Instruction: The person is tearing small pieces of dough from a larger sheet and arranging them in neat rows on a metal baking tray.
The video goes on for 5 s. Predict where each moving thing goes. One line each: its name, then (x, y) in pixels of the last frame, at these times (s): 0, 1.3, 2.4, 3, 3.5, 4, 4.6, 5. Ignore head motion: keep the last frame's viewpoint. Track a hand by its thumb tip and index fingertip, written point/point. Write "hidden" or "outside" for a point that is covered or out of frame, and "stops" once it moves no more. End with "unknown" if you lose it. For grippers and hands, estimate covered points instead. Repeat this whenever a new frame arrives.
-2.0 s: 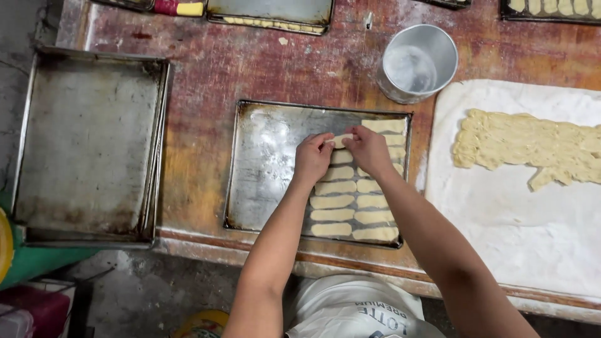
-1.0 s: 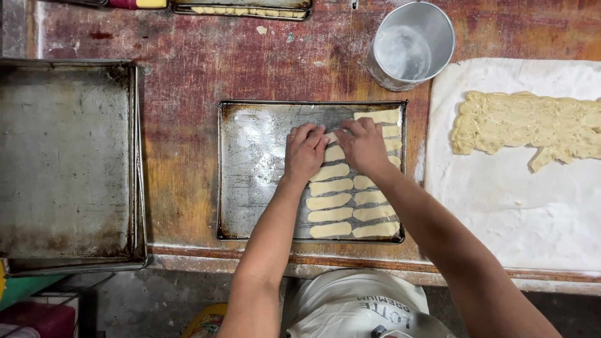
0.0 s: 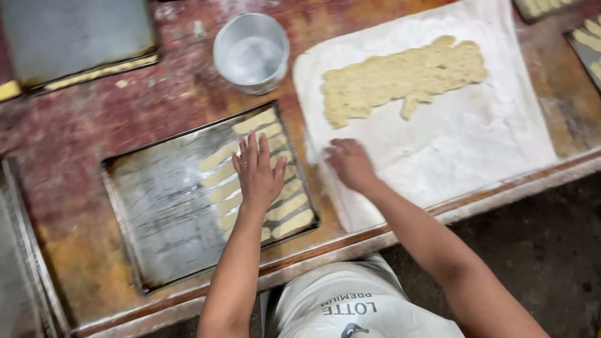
small dough strip: hidden (388, 168) (305, 158) (223, 141) (221, 140) (216, 140) stops
left hand: (285, 159)/(263, 137) (382, 176)/(385, 169) (305, 162)/(299, 152) (212, 147)/(210, 139) (214, 146)/(209, 139) (218, 156)/(204, 141) (319, 165)/(316, 160) (377, 172)/(376, 168)
right hand: (330, 159)/(326, 150) (402, 171)/(400, 168) (312, 166)/(305, 146) (226, 137)/(226, 130) (223, 139)/(219, 133) (223, 161)/(220, 134) (365, 166)/(364, 160) (385, 170)/(383, 166)

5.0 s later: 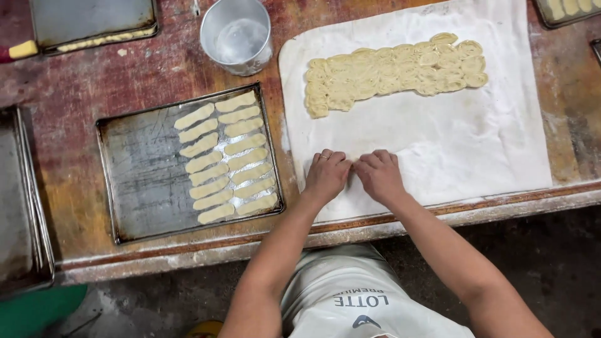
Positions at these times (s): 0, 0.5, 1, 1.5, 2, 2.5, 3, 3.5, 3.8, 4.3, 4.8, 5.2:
small dough strip: (352, 161) (254, 188) (184, 216) (174, 221) stops
small dough strip: hidden hidden hidden hidden hidden hidden (316, 103) (304, 129) (217, 168) (183, 203) (182, 204) (177, 212)
left hand: (348, 169)/(349, 166) (249, 196)/(247, 184) (169, 223)/(168, 213) (158, 234)/(162, 218) (157, 251)/(154, 225) (223, 193)/(213, 174) (306, 110)/(313, 101) (296, 135)/(304, 115) (208, 175)/(201, 162) (167, 215)/(164, 204) (170, 211)/(167, 206) (158, 229)/(158, 208)
right hand: (358, 169)/(357, 164) (255, 200)/(253, 184) (188, 214)/(185, 207) (172, 235)/(171, 216) (166, 251)/(175, 219) (239, 206)/(234, 181) (319, 120)/(317, 114) (307, 130)/(308, 124) (212, 173)/(207, 161) (182, 205)/(179, 194) (175, 207)/(179, 205) (163, 233)/(163, 207)

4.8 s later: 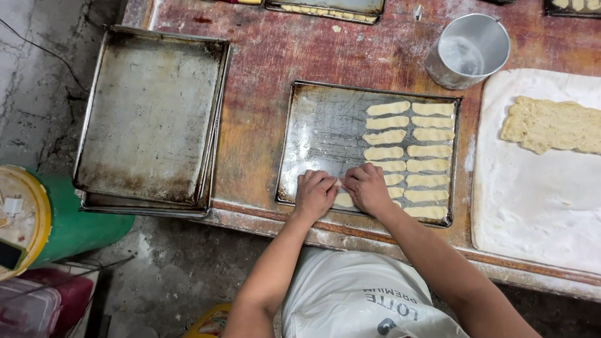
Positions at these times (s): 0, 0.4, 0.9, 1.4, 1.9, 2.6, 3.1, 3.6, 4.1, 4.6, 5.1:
small dough strip: (339, 184) (339, 190) (339, 198) (339, 181) stops
small dough strip: hidden hidden hidden hidden (514, 132) (499, 161) (445, 152) (339, 166) (337, 168) (343, 173) (338, 166)
left hand: (338, 187)/(336, 181) (354, 202)/(341, 181) (344, 203)/(330, 182) (472, 170)/(469, 153) (523, 134)/(526, 130) (507, 144)/(508, 139) (442, 157)/(439, 147) (330, 167)/(331, 156) (333, 172)/(333, 165) (357, 187)/(341, 164) (353, 182)/(334, 164)
right hand: (343, 185)/(344, 184) (336, 206)/(337, 181) (334, 207)/(346, 178) (492, 184)/(494, 173) (519, 150)/(517, 141) (499, 173)/(496, 170) (471, 156)/(473, 146) (349, 162)/(347, 157) (341, 168)/(343, 165) (345, 191)/(344, 163) (344, 188)/(349, 160)

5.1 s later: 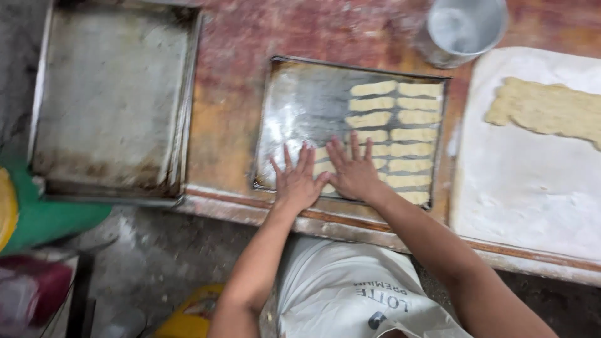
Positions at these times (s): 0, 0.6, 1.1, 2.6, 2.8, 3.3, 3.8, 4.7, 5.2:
small dough strip: hidden (480, 117) (467, 142) (320, 151) (320, 152) (318, 131) stops
left hand: (331, 170)/(312, 150) (470, 126)/(471, 118) (477, 136)/(495, 123) (330, 152)/(317, 130) (329, 155)/(315, 132) (369, 147)/(362, 122) (568, 163)/(567, 152) outside (590, 159)/(598, 148)
right hand: (322, 176)/(328, 146) (485, 127)/(486, 118) (471, 145)/(470, 145) (320, 157)/(319, 130) (322, 159)/(323, 131) (373, 160)/(379, 135) (595, 173)/(598, 165) outside outside

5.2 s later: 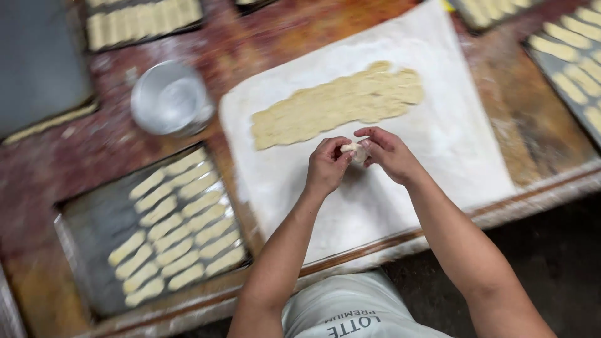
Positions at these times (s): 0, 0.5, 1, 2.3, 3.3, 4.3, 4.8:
small dough strip: (354, 149) (140, 230) (135, 229) (125, 224) stops
small dough strip: hidden hidden hidden hidden (409, 94) (333, 138) (128, 210)
left hand: (351, 153)/(349, 141) (136, 237)/(132, 229) (124, 236)/(123, 228) (142, 245)/(133, 225) (405, 98)/(412, 87) (333, 144)/(328, 130) (127, 215)/(125, 207)
right hand: (365, 143)/(357, 133) (142, 233)/(140, 220) (139, 231)/(139, 223) (161, 244)/(157, 209) (409, 99)/(405, 94) (347, 139)/(340, 122) (132, 209)/(128, 199)

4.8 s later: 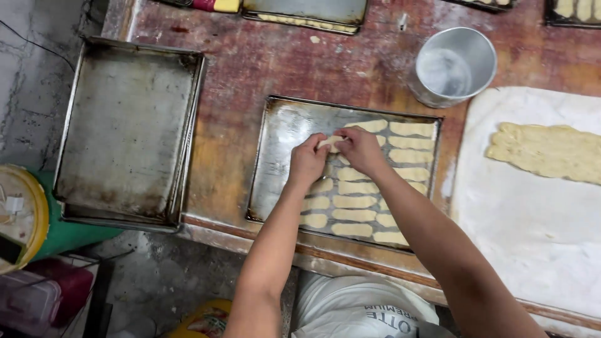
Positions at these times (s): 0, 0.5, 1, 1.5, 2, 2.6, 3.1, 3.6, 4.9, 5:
small dough strip: hidden hidden hidden hidden hidden outside outside outside (330, 117) (325, 116)
left hand: (327, 146)/(327, 137) (317, 144)/(318, 133) (318, 146)/(320, 143) (327, 159)/(314, 134) (323, 159)/(309, 138) (539, 207)/(541, 188) outside outside (326, 121)/(326, 114) (322, 122)/(323, 115)
right hand: (336, 143)/(336, 132) (320, 143)/(323, 136) (325, 141)/(330, 141) (324, 162)/(322, 134) (326, 158)/(336, 129) (566, 213)/(570, 201) outside outside (332, 121)/(335, 116) (327, 117)/(333, 117)

